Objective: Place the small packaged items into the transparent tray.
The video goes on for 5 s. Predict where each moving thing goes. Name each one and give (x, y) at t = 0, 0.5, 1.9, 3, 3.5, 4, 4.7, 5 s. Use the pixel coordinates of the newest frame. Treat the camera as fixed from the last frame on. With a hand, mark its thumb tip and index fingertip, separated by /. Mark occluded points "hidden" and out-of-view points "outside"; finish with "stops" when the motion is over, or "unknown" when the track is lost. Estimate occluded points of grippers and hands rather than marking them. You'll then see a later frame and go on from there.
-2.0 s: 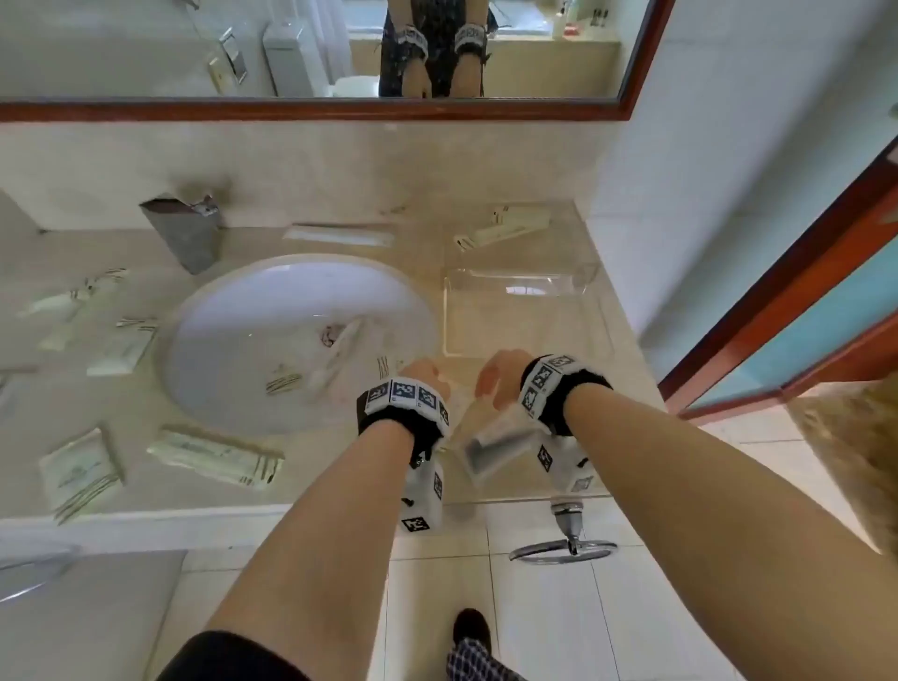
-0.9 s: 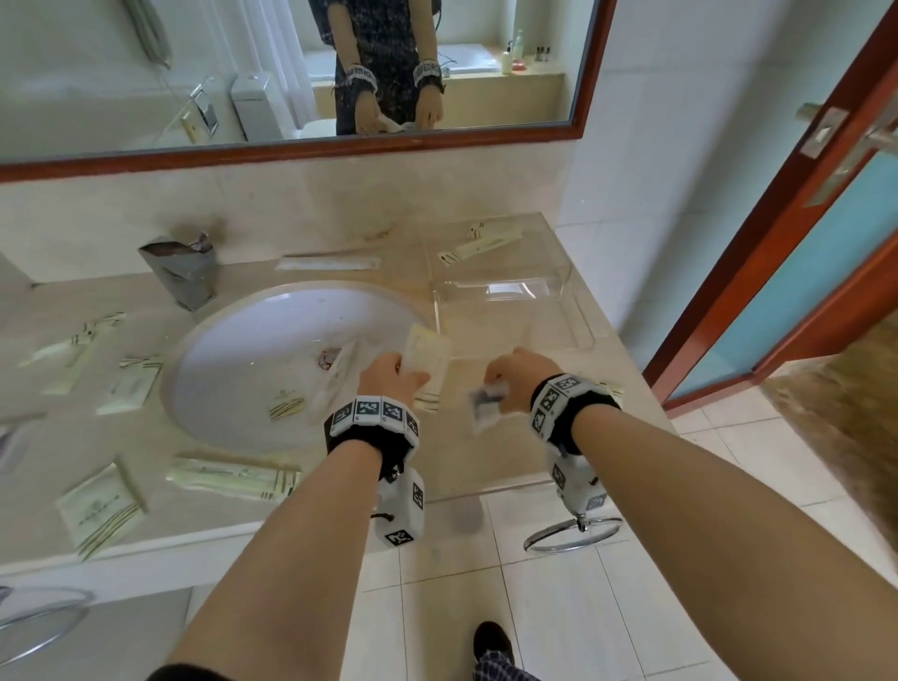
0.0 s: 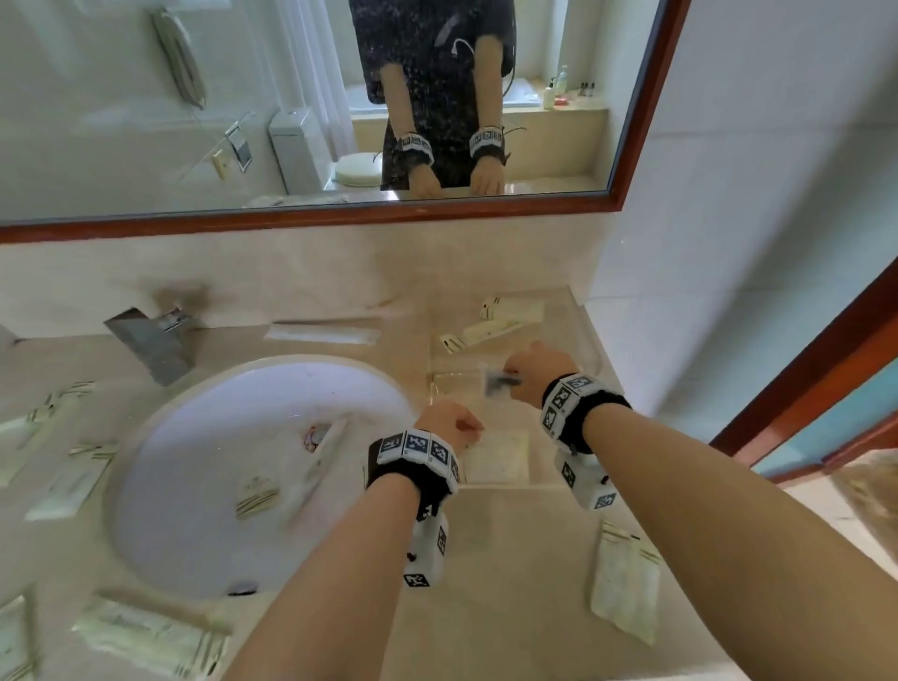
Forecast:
clear packet with dark item: (502, 382) (472, 402) (483, 415) stops
long cream striped packet: (484, 333) (484, 333) (486, 328) (487, 370) (491, 398) (503, 401) stops
small cream striped sachet: (514, 309) (514, 309) (509, 304) (501, 344) (483, 452) (494, 459) stops
left hand: (473, 432)/(478, 428) (461, 431)/(473, 433) (461, 323)/(462, 312) (460, 367)/(457, 376) (452, 391)/(456, 392) (463, 392)/(472, 391) (471, 423)/(469, 414) (463, 412)/(455, 417)
right hand: (515, 382)/(514, 377) (483, 394)/(485, 397) (518, 324)/(508, 304) (522, 358)/(520, 356) (510, 457)/(505, 449) (514, 427)/(514, 434) (528, 424)/(513, 420) (542, 409)/(540, 406)

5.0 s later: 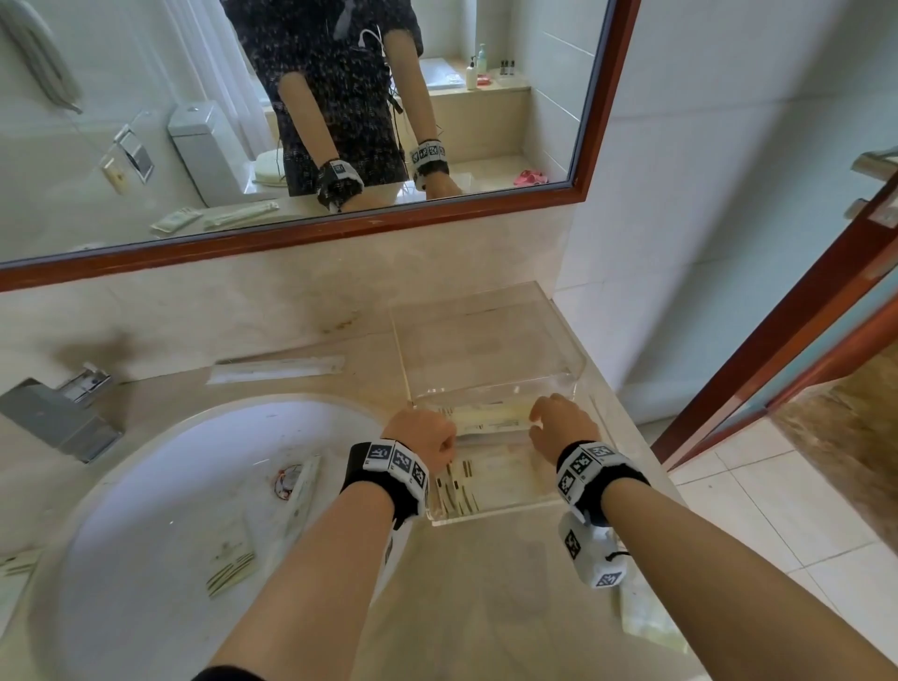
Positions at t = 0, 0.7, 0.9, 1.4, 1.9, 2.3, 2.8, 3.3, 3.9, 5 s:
small cream striped sachet: (491, 479) (489, 477) (481, 475) (486, 473) (462, 463) (462, 463) (462, 463) hidden hidden hidden
cream striped sachet: (650, 611) (650, 611) (650, 611) (650, 611) (650, 611) (621, 556) (573, 514) (494, 463) (473, 478) (475, 480)
left hand: (454, 439)/(444, 444) (454, 463)/(461, 452) (457, 459)/(457, 446) (463, 497)/(460, 458) (566, 514)/(566, 484) (646, 625)/(612, 576) (573, 534)/(566, 534) (464, 443)/(462, 443) (438, 452)/(443, 444) (441, 477)/(433, 438)
right hand: (536, 421)/(532, 417) (497, 454)/(526, 452) (491, 457)/(506, 442) (503, 483)/(506, 447) (620, 492)/(604, 487) (647, 599)/(641, 522) (605, 536)/(618, 537) (517, 458)/(549, 468) (478, 478)/(510, 464) (461, 435)/(467, 432)

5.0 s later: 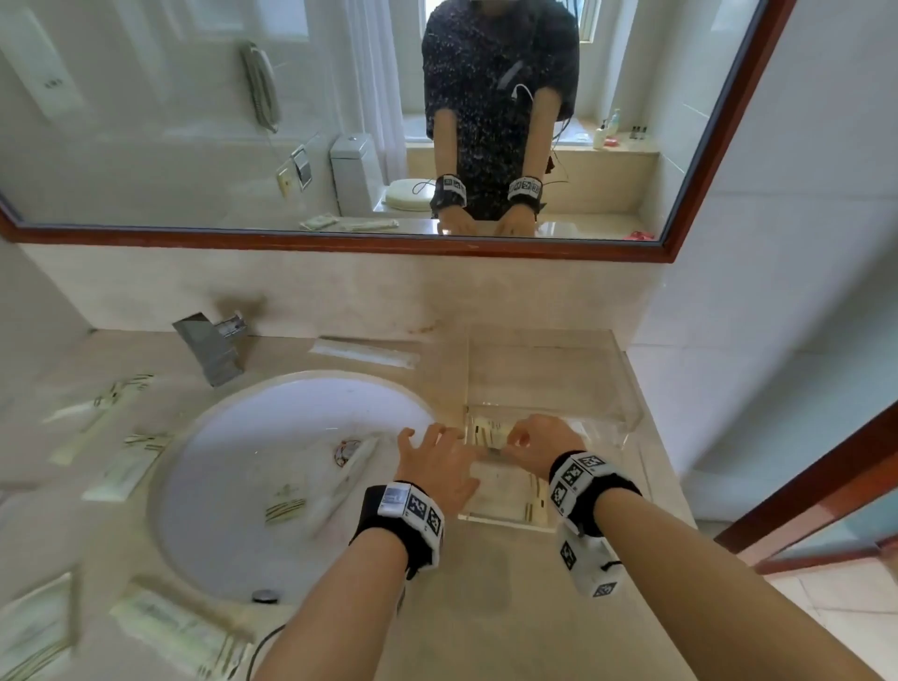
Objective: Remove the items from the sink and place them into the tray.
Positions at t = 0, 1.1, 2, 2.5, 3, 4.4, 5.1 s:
cream striped sachet: (283, 504) hidden (295, 506) (303, 439) (368, 374) (516, 496) (513, 502)
cream striped sachet: (407, 502) (407, 502) (395, 510) (374, 475) (434, 394) (575, 504) (554, 511)
left hand: (476, 475)/(477, 441) (269, 471)/(279, 440) (281, 497)/(292, 471) (305, 440)/(294, 435) (370, 367)/(363, 379) (492, 465)/(502, 454) (507, 477)/(502, 464)
right hand: (502, 444)/(509, 445) (353, 446)/(366, 438) (392, 489)/(399, 476) (365, 463)/(381, 461) (429, 388)/(437, 395) (587, 495)/(583, 476) (508, 483)/(531, 485)

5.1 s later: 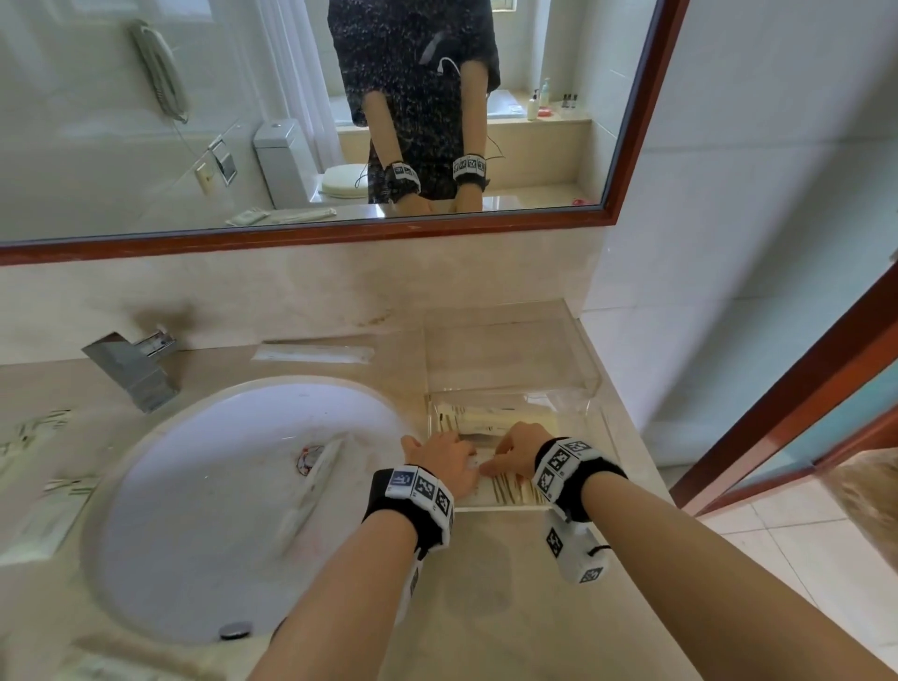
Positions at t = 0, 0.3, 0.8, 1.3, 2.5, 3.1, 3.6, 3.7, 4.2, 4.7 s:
long white translucent packet: (310, 493) (310, 493) (310, 493) (310, 493) (318, 464) (303, 420) (448, 386) (480, 388) (513, 401) (520, 397)
long white translucent packet: (313, 352) (313, 352) (313, 352) (313, 352) (303, 356) (293, 343) (448, 331) (476, 344) (495, 377) (513, 409)
left hand: (478, 461)/(471, 449) (475, 463)/(471, 445) (383, 436)/(389, 423) (294, 463)/(305, 441) (310, 483)/(303, 492) (295, 435)/(288, 444) (419, 391)/(420, 383) (447, 397)/(446, 389) (475, 423)/(482, 413) (466, 420)/(493, 409)
right hand: (479, 467)/(502, 465) (472, 460)/(499, 456) (416, 396)/(418, 401) (336, 371)/(341, 382) (342, 362)/(330, 356) (341, 342)/(330, 337) (500, 332)/(489, 329) (529, 344)/(517, 341) (544, 405)/(537, 397) (559, 368)/(560, 374)

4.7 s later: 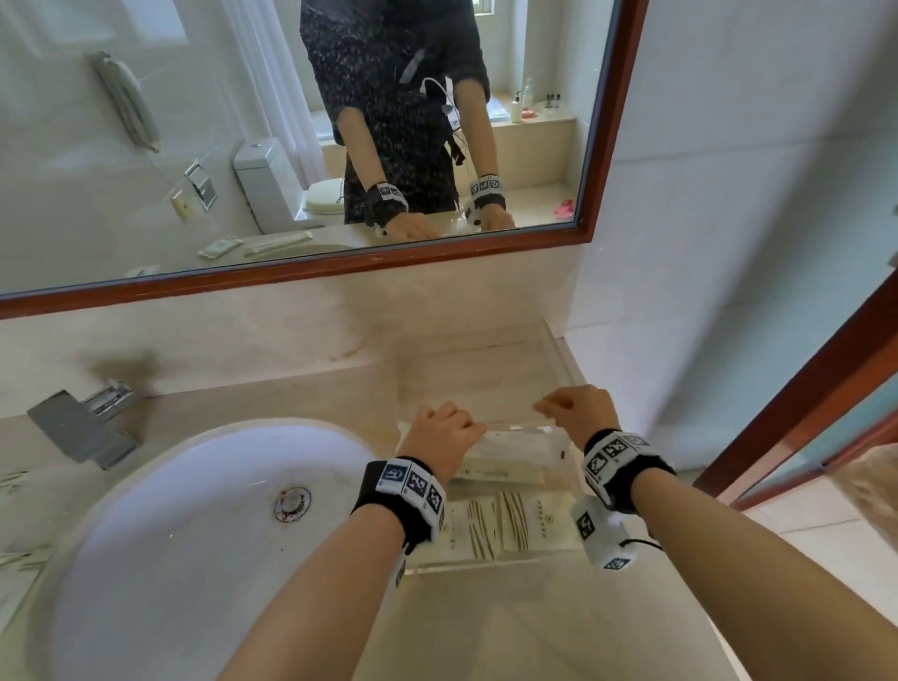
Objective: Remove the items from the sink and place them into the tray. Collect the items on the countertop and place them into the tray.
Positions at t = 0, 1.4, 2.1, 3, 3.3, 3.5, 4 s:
long white translucent packet: (502, 428) (472, 447) (466, 455) stops
square cream striped sachet: outside outside outside outside outside outside (21, 638)
long wide cream striped packet: outside outside outside outside outside outside (117, 637)
left hand: (442, 463)/(470, 450) (422, 458)/(433, 436) (121, 565)/(142, 524) outside outside outside outside
right hand: (538, 401)/(541, 407) (515, 439)/(508, 424) (249, 493)/(254, 483) outside outside outside (104, 599)/(118, 587)

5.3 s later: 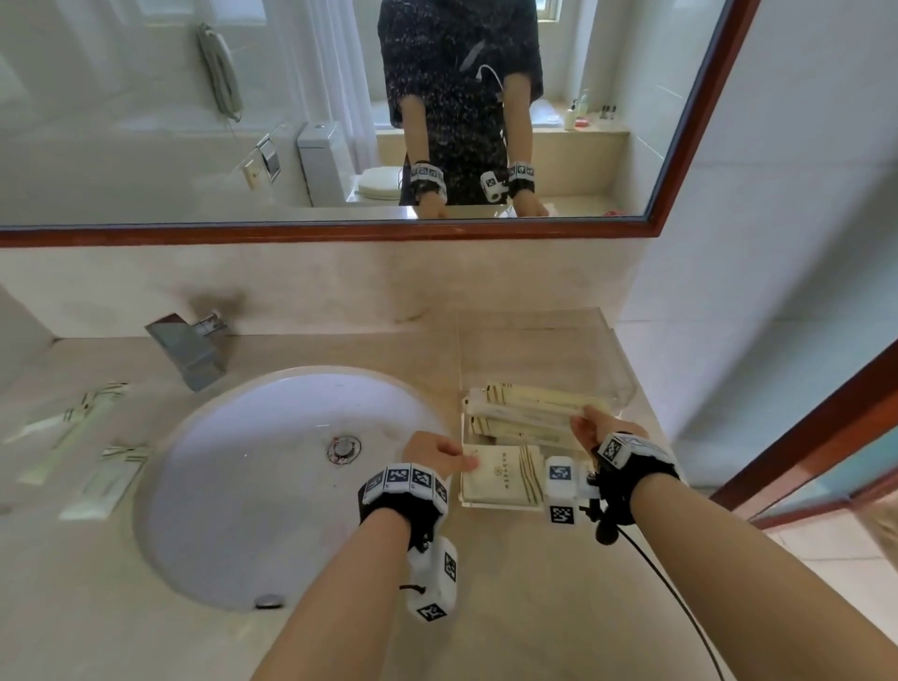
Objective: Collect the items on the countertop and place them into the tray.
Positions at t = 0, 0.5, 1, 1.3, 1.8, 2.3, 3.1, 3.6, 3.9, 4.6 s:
long wide cream striped packet: (544, 400) (543, 405) (540, 401) (485, 397) stops
cream striped sachet: (45, 423) (45, 423) (45, 423) (45, 423) (45, 423) (45, 423) (57, 403) (15, 378) (127, 404) (434, 428)
cream striped sachet: (104, 483) (104, 483) (104, 483) (104, 483) (104, 483) (104, 483) (116, 495) (103, 470) (193, 423) (506, 432)
left hand: (478, 459)/(466, 453) (478, 464)/(464, 452) (464, 452)/(448, 434) (406, 436)/(387, 424) (164, 459)/(148, 452) (29, 461)/(16, 457) (53, 430)/(78, 416) (42, 384)/(35, 380) (122, 407)/(120, 392) (425, 426)/(433, 421)
right hand: (590, 409)/(592, 414) (571, 420)/(575, 434) (569, 398)/(590, 406) (473, 362)/(489, 368) (207, 406)/(226, 403) (88, 453)/(87, 447) (91, 474)/(117, 451) (106, 439)/(117, 435) (199, 396)/(211, 401) (517, 404)/(529, 409)

